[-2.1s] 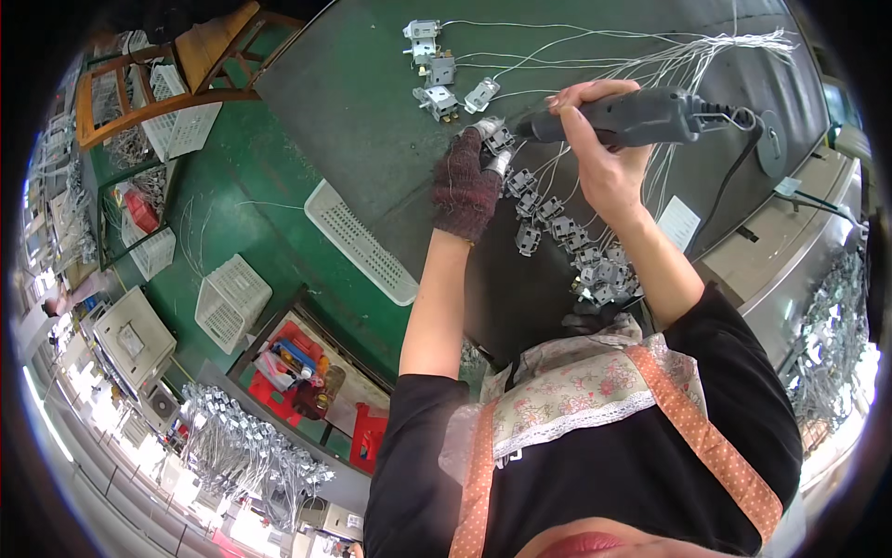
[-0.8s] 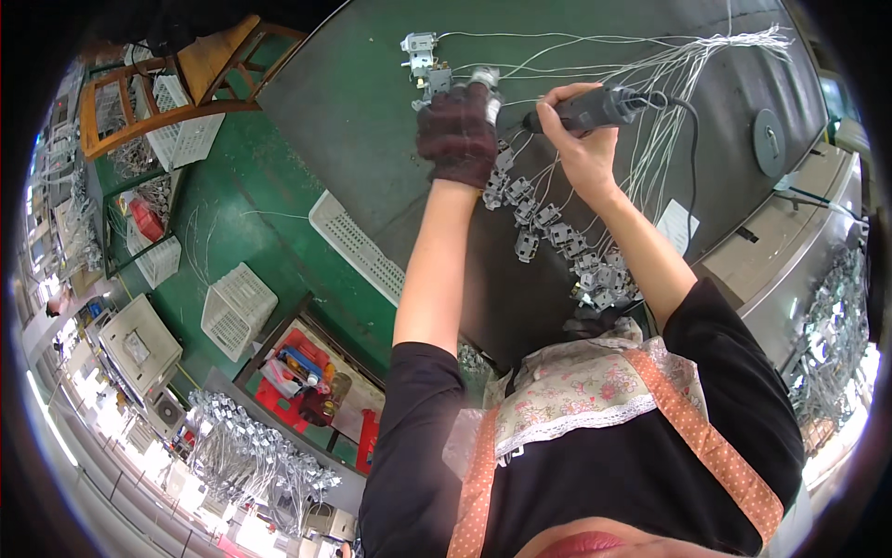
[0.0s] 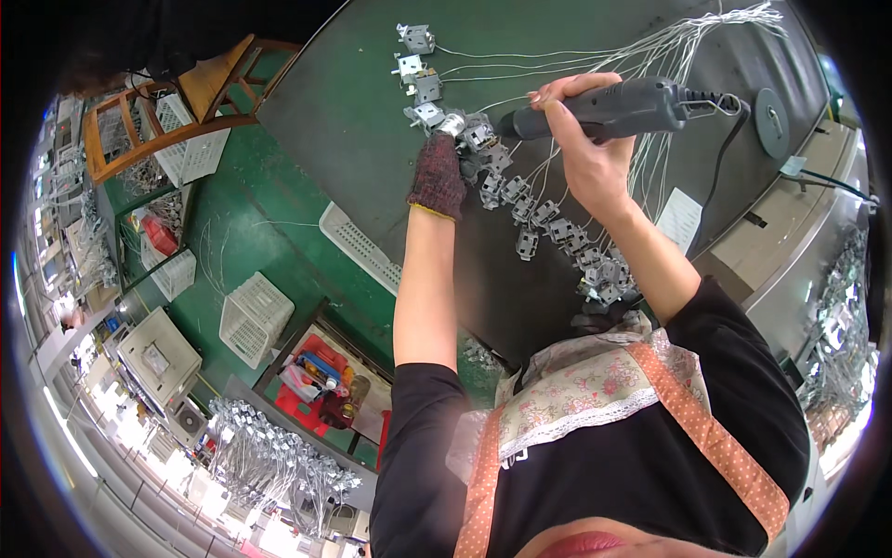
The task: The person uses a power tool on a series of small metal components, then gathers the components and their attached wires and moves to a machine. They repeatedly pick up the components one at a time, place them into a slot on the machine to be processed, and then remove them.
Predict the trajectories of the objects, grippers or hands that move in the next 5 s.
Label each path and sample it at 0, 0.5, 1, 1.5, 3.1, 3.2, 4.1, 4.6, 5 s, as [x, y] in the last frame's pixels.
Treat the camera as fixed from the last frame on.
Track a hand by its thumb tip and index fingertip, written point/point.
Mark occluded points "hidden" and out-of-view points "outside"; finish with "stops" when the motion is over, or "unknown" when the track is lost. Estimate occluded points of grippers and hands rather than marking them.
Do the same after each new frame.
dark gray corded rotary power tool: [602, 112] [595, 94] [532, 94] [558, 97] [558, 88] [559, 88] [548, 72] [546, 65] [518, 61]
left hand: [454, 117]/[468, 117] [451, 144]/[446, 135] [426, 138]/[415, 113] [472, 152]/[453, 142] [468, 150]/[453, 130] [468, 150]/[454, 130] [440, 93]/[395, 70] [458, 123]/[434, 111] [463, 123]/[440, 110]
right hand: [540, 107]/[559, 88] [542, 85]/[548, 75] [480, 106]/[492, 109] [494, 99]/[506, 95] [515, 81]/[519, 78] [515, 83]/[519, 79] [506, 72]/[515, 78] [483, 73]/[495, 59] [459, 73]/[469, 61]

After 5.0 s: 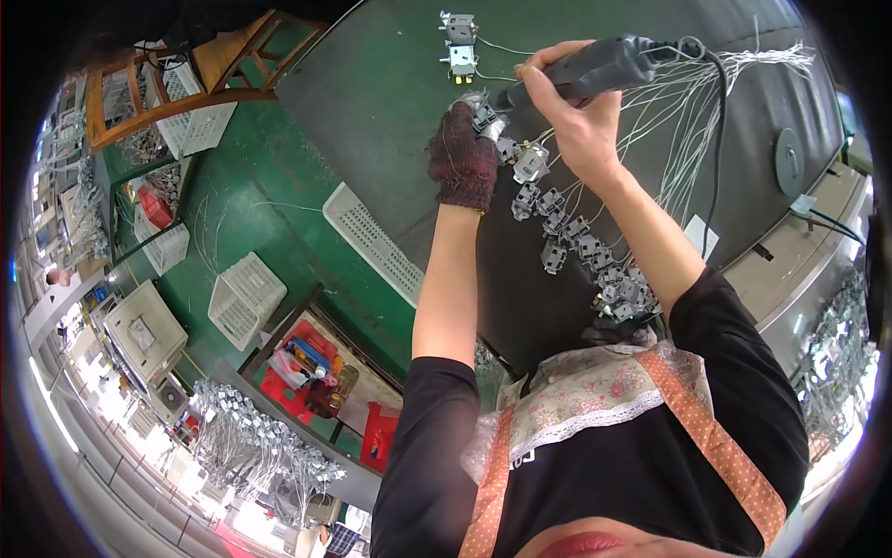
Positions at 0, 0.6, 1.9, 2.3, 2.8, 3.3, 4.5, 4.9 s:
dark gray corded rotary power tool: [583, 74] [561, 62] [604, 72] [628, 107] [631, 106] [626, 88] [678, 136] [663, 142]
left hand: [498, 124]/[476, 106] [497, 124]/[479, 104] [482, 73]/[483, 67] [453, 85]/[473, 93] [451, 91]/[474, 93] [451, 90]/[477, 91] [480, 93]/[494, 96] [481, 101]/[494, 105]
right hand: [520, 74]/[532, 64] [507, 67]/[517, 64] [542, 70]/[552, 69] [559, 93]/[580, 75] [549, 93]/[585, 73] [551, 75]/[564, 63] [595, 116]/[638, 92] [580, 123]/[617, 102]

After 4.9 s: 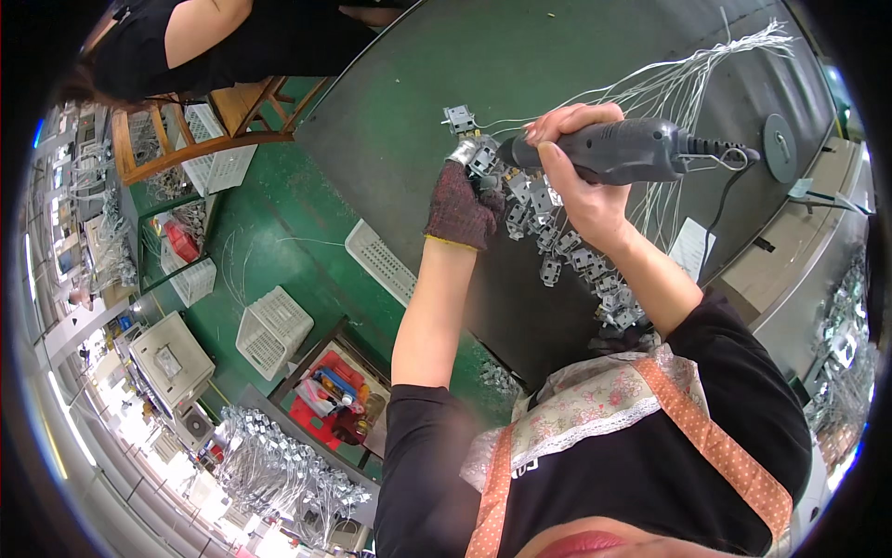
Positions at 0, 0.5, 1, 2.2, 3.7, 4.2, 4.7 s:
dark gray corded rotary power tool: [602, 151] [625, 131] [752, 193] [757, 194] hidden hidden hidden
tied bundle of wired metal components: [569, 244] [569, 244] [569, 244] [673, 135] [431, 503] [448, 488] [443, 425]
left hand: [473, 137]/[485, 139] [462, 139]/[475, 138] [610, 102]/[576, 40] [687, 81]/[667, 58] outside outside [429, 469]/[421, 477]
right hand: [542, 148]/[567, 124] [569, 120]/[586, 104] [740, 167]/[739, 163] [757, 66]/[735, 68] unknown

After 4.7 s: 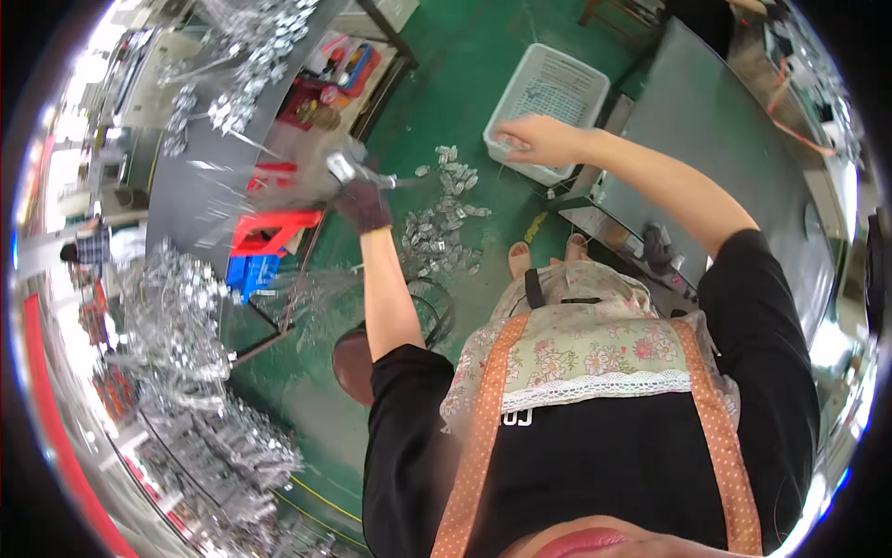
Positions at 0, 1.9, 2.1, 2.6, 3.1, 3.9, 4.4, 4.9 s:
left hand: [325, 185]/[306, 182] [739, 283]/[739, 295] [704, 271]/[697, 276] [618, 399]/[620, 392] [545, 462]/[546, 463] [555, 438]/[549, 439] [586, 417]/[574, 416] [567, 448]/[559, 450]
right hand: [486, 173]/[472, 147] [762, 291]/[756, 292] [709, 304]/[709, 309] [589, 380]/[592, 373] [539, 456]/[544, 455] [565, 487]/[580, 478] [580, 490]/[595, 480] [593, 512]/[614, 496]

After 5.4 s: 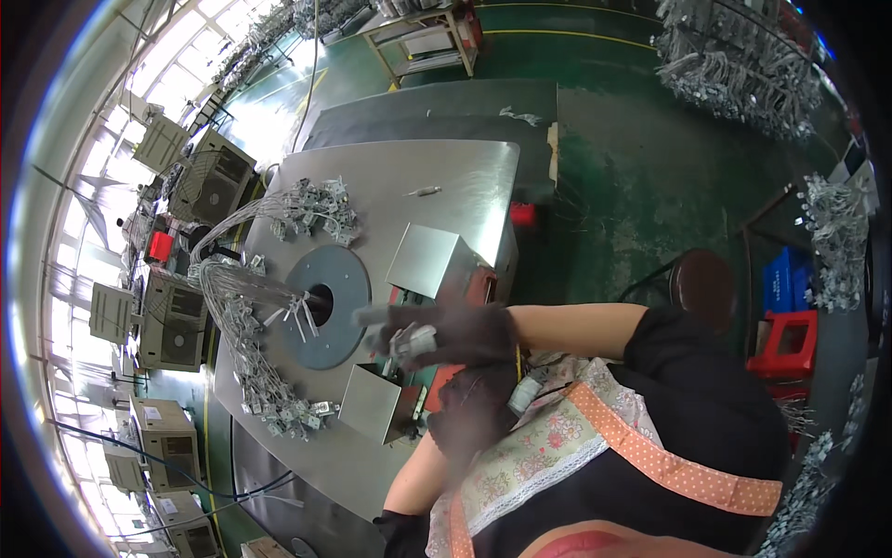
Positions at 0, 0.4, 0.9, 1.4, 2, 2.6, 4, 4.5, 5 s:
left hand: [527, 388]/[521, 351] [387, 349]/[382, 338] [407, 339]/[392, 323] [433, 334]/[422, 320] [370, 330]/[364, 317] [374, 327]/[381, 317] [442, 261]/[433, 266] [387, 283]/[376, 282] [318, 305]/[289, 300]
right hand: [405, 340]/[376, 319] [366, 253]/[348, 279] [356, 289]/[334, 294] [344, 363]/[301, 360] [339, 277]/[303, 286] [362, 201]/[308, 236] [353, 301]/[316, 314] [409, 258]/[397, 287] [347, 259]/[317, 264]

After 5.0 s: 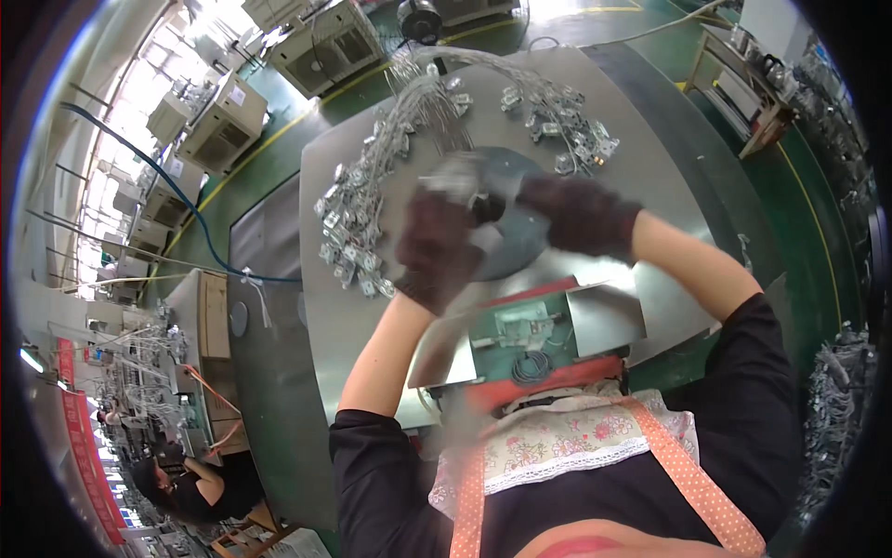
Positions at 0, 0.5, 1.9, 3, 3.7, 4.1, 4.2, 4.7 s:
large bundle of wired metal components: [432, 91] [405, 98] [444, 93] [476, 96] [488, 101] [475, 104] [477, 105] [502, 104]
left hand: [483, 235]/[463, 202] [374, 175]/[334, 158] [417, 71]/[402, 59] [440, 51]/[415, 63] [464, 68]/[446, 77] [452, 71]/[429, 90] [449, 62]/[422, 88] [467, 83]/[444, 62]
right hand: [550, 229]/[521, 201] [445, 87]/[442, 79] [491, 127]/[479, 104] [615, 245]/[616, 236] [592, 196]/[593, 164] [595, 227]/[598, 221] [596, 233]/[609, 238] [605, 255]/[602, 220]

